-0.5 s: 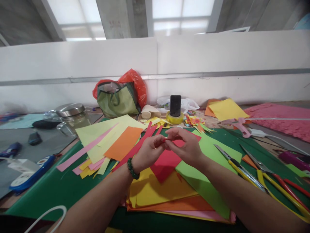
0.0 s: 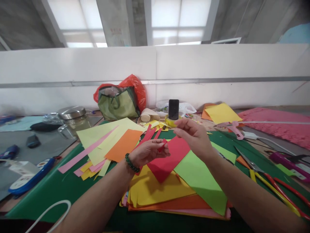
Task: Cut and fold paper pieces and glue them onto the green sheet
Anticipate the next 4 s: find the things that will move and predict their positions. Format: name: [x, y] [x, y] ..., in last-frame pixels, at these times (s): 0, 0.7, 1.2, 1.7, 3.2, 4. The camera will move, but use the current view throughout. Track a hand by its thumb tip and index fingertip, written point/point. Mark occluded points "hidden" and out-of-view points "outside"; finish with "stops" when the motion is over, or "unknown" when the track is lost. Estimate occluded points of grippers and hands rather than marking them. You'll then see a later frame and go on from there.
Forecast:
yellow utility knife: [230, 161] [239, 168] [229, 190] [220, 198] [207, 193] [221, 195]
small folded red paper strip: [164, 143] [168, 145] [167, 147] [168, 148] [172, 154] [167, 156]
left hand: [167, 144]/[166, 145] [170, 147]/[168, 149] [168, 146]/[168, 150] [168, 149]/[170, 152] [173, 156]/[172, 165] [169, 156]/[179, 152]
right hand: [175, 130]/[174, 126] [234, 166]/[234, 163] [231, 187]/[202, 164] [219, 201]/[189, 172] [201, 192]/[183, 171] [220, 195]/[200, 173]

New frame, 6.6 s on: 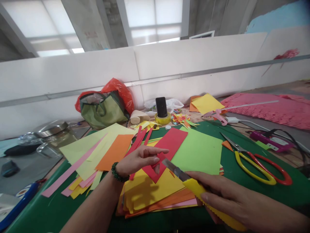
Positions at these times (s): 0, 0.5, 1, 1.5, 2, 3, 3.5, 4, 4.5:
yellow utility knife: [200, 190] [198, 192] [205, 195] [204, 194] [203, 193] [206, 184] [206, 167] [179, 152] [188, 184]
small folded red paper strip: [160, 159] [161, 161] [159, 157] [160, 160] [161, 161] [163, 152] [162, 154] [167, 155] [156, 143]
left hand: [161, 160]/[170, 152] [162, 164]/[172, 160] [159, 158]/[168, 151] [160, 162]/[170, 154] [161, 163]/[171, 156] [164, 156]/[170, 151] [163, 153]/[171, 149] [164, 157]/[175, 154] [154, 146]/[161, 138]
right hand: [195, 191]/[180, 174] [196, 193]/[179, 175] [204, 197]/[184, 178] [201, 198]/[182, 179] [200, 196]/[183, 179] [204, 184]/[188, 168] [196, 172]/[189, 161] [172, 156]/[172, 151] [174, 176]/[177, 184]

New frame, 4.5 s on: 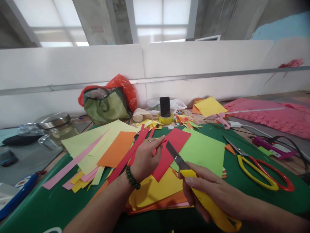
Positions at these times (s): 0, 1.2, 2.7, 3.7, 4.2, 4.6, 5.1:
yellow utility knife: [196, 184] [196, 185] [193, 152] [189, 154] [207, 178] [209, 186] [206, 184]
small folded red paper strip: [161, 142] [166, 142] [172, 150] [168, 148] [164, 144] [166, 149] [168, 151]
left hand: [160, 144]/[167, 137] [161, 145]/[166, 137] [177, 154]/[175, 152] [172, 151]/[171, 153] [164, 150]/[160, 154] [166, 153]/[162, 158] [171, 156]/[161, 160]
right hand: [182, 175]/[184, 184] [183, 173]/[178, 178] [176, 154]/[183, 154] [173, 154]/[182, 155] [190, 168]/[200, 181] [194, 179]/[205, 190] [191, 175]/[204, 188]

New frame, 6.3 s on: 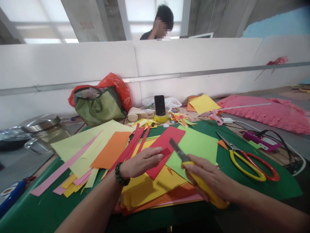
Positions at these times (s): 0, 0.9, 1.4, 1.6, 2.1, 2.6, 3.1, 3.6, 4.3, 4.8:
yellow utility knife: [195, 173] [201, 156] [204, 148] stops
small folded red paper strip: [164, 151] [159, 143] [155, 142] [155, 144] [155, 142] [156, 144] [156, 144] [156, 143] [158, 140] [157, 144]
left hand: [166, 154]/[156, 160] [164, 147]/[159, 149] [152, 134]/[153, 142] [158, 140]/[154, 146] [160, 146]/[156, 143] [161, 145]/[156, 146] [158, 139]/[155, 145] [162, 150]/[156, 143] [163, 148]/[159, 149] [159, 146]/[153, 150]
right hand: [186, 160]/[189, 169] [159, 146]/[161, 141] [156, 144]/[158, 142] [156, 145]/[157, 144] [157, 141]/[159, 142] [155, 140]/[162, 147] [155, 141]/[159, 146] [156, 142]/[160, 143] [156, 141]/[160, 142] [159, 141]/[160, 142]

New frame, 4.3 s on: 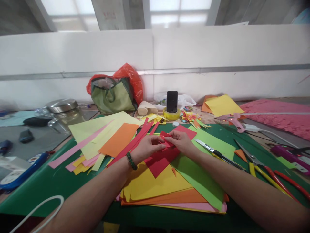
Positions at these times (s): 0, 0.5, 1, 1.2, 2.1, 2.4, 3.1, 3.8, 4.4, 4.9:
small folded red paper strip: [165, 137] [164, 141] [162, 138] [162, 138] [162, 147] [161, 146] [165, 133] [142, 132] [158, 143] [150, 136]
left hand: [169, 146]/[165, 146] [165, 144]/[159, 146] [166, 143]/[164, 140] [166, 140]/[164, 140] [163, 154]/[161, 139] [160, 152]/[162, 137] [163, 137]/[161, 134] [143, 128]/[146, 124] [159, 135]/[162, 140] [146, 126]/[156, 131]
right hand: [163, 137]/[167, 140] [166, 138]/[167, 139] [164, 139]/[165, 138] [164, 139]/[164, 137] [170, 143]/[168, 144] [164, 152]/[167, 148] [168, 137]/[166, 133] [167, 144]/[163, 138] [166, 139]/[162, 139] [170, 144]/[167, 143]

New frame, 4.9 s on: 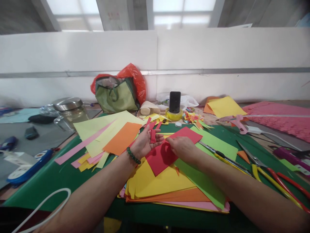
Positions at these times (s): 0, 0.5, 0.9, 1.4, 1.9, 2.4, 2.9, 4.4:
small folded red paper strip: [154, 135] [159, 142] [146, 133] [131, 122] [114, 116] [124, 112] [162, 134] [168, 141]
red paper sheet: [171, 149] [171, 149] [170, 146] [166, 122] [160, 136] [166, 124] stops
left hand: [150, 125]/[160, 131] [163, 134]/[166, 136] [147, 126]/[150, 124] [131, 119]/[132, 115] [117, 115]/[116, 111] [131, 113]/[131, 107] [168, 140]/[167, 128] [170, 146]/[169, 149]
right hand: [173, 144]/[169, 143] [163, 143]/[164, 142] [179, 153]/[167, 147] [184, 127]/[178, 128] [166, 136]/[166, 138] [167, 133]/[163, 130] [162, 137]/[168, 139] [169, 138]/[170, 133]

